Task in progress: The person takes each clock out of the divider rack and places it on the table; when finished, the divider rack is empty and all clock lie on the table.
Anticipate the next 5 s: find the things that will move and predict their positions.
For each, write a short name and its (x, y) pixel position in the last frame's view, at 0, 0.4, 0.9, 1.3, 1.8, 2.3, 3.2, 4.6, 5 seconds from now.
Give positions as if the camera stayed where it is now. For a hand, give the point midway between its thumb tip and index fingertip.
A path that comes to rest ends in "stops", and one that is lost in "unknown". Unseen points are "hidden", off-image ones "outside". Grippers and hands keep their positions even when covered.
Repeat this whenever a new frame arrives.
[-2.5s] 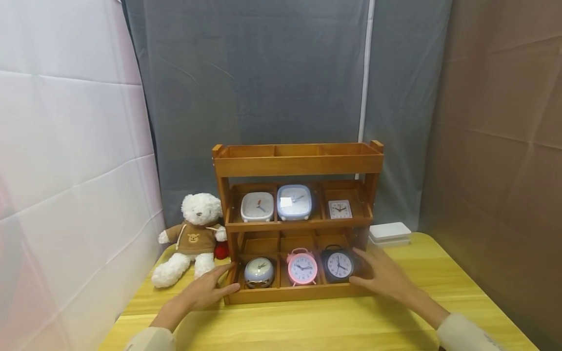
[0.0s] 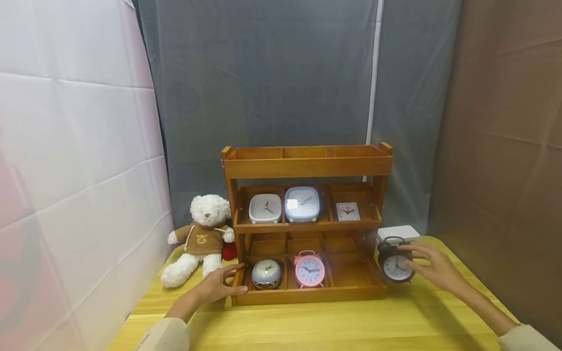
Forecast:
black twin-bell alarm clock: (397, 265) (397, 258) (388, 255) stops
pink twin-bell alarm clock: (309, 271) (309, 271) (309, 271) (309, 271) (309, 271) (309, 271) (309, 271) (309, 273) (329, 265)
right hand: (387, 256) (389, 250) (380, 248) (379, 246) (382, 245) (366, 252) (312, 260) (299, 261) (320, 254)

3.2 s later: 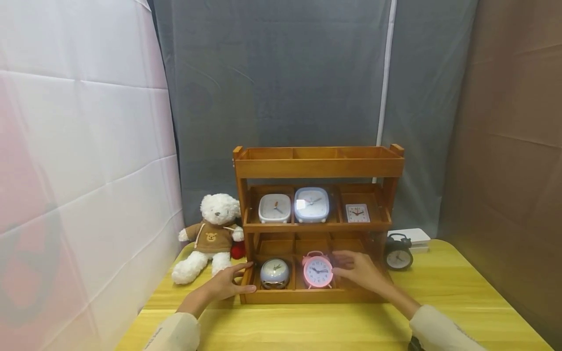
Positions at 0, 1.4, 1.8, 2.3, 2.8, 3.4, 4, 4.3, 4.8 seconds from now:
pink twin-bell alarm clock: (318, 271) (317, 273) (338, 266) (365, 265) (390, 264) (419, 274) (435, 272) (434, 265) (427, 258)
right hand: (320, 260) (307, 262) (328, 255) (355, 255) (382, 255) (411, 265) (424, 263) (424, 257) (420, 250)

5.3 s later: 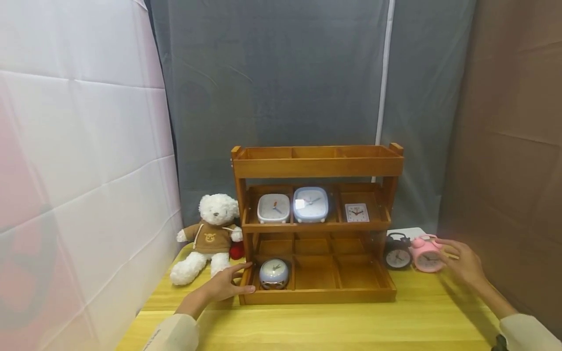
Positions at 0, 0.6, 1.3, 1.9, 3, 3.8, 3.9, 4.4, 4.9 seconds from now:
right hand: (422, 247) (393, 256) (336, 257) (302, 252) (260, 264) stops

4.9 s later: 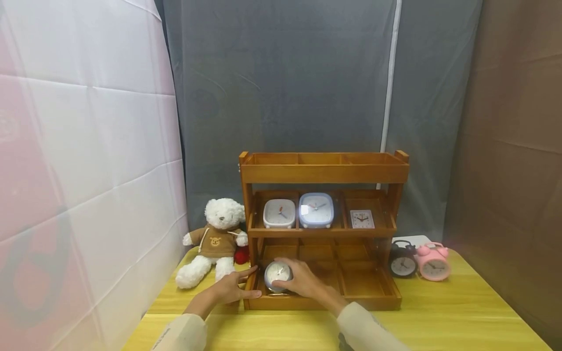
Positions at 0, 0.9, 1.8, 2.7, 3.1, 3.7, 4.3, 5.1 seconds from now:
round silver-blue clock: (278, 277) (287, 273) (344, 269) (402, 261) (415, 267) (409, 275) stops
right hand: (262, 270) (270, 271) (327, 267) (384, 259) (398, 264) (393, 275) (393, 272) (392, 229)

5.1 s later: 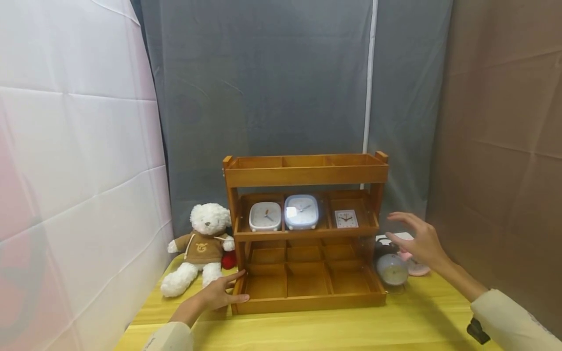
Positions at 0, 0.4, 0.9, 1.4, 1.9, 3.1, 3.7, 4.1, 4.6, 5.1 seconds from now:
small square lilac clock: (346, 219) (346, 219) (345, 219) (347, 219) (353, 215) (424, 258) (427, 280) stops
right hand: (374, 227) (349, 213) (334, 216) (337, 214) (344, 209) (415, 254) (417, 275) (414, 276) (412, 267) (398, 248)

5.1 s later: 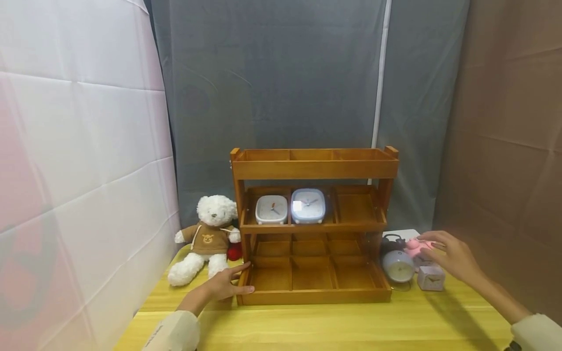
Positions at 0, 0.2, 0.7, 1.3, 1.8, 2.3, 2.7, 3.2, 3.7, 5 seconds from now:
light blue rounded-square clock: (308, 207) (308, 207) (308, 207) (308, 207) (308, 207) (309, 207) (311, 208) (316, 210) (356, 219) (417, 298)
right hand: (405, 245) (396, 237) (373, 220) (332, 199) (304, 195) (300, 199) (298, 201) (303, 204) (344, 214) (404, 292)

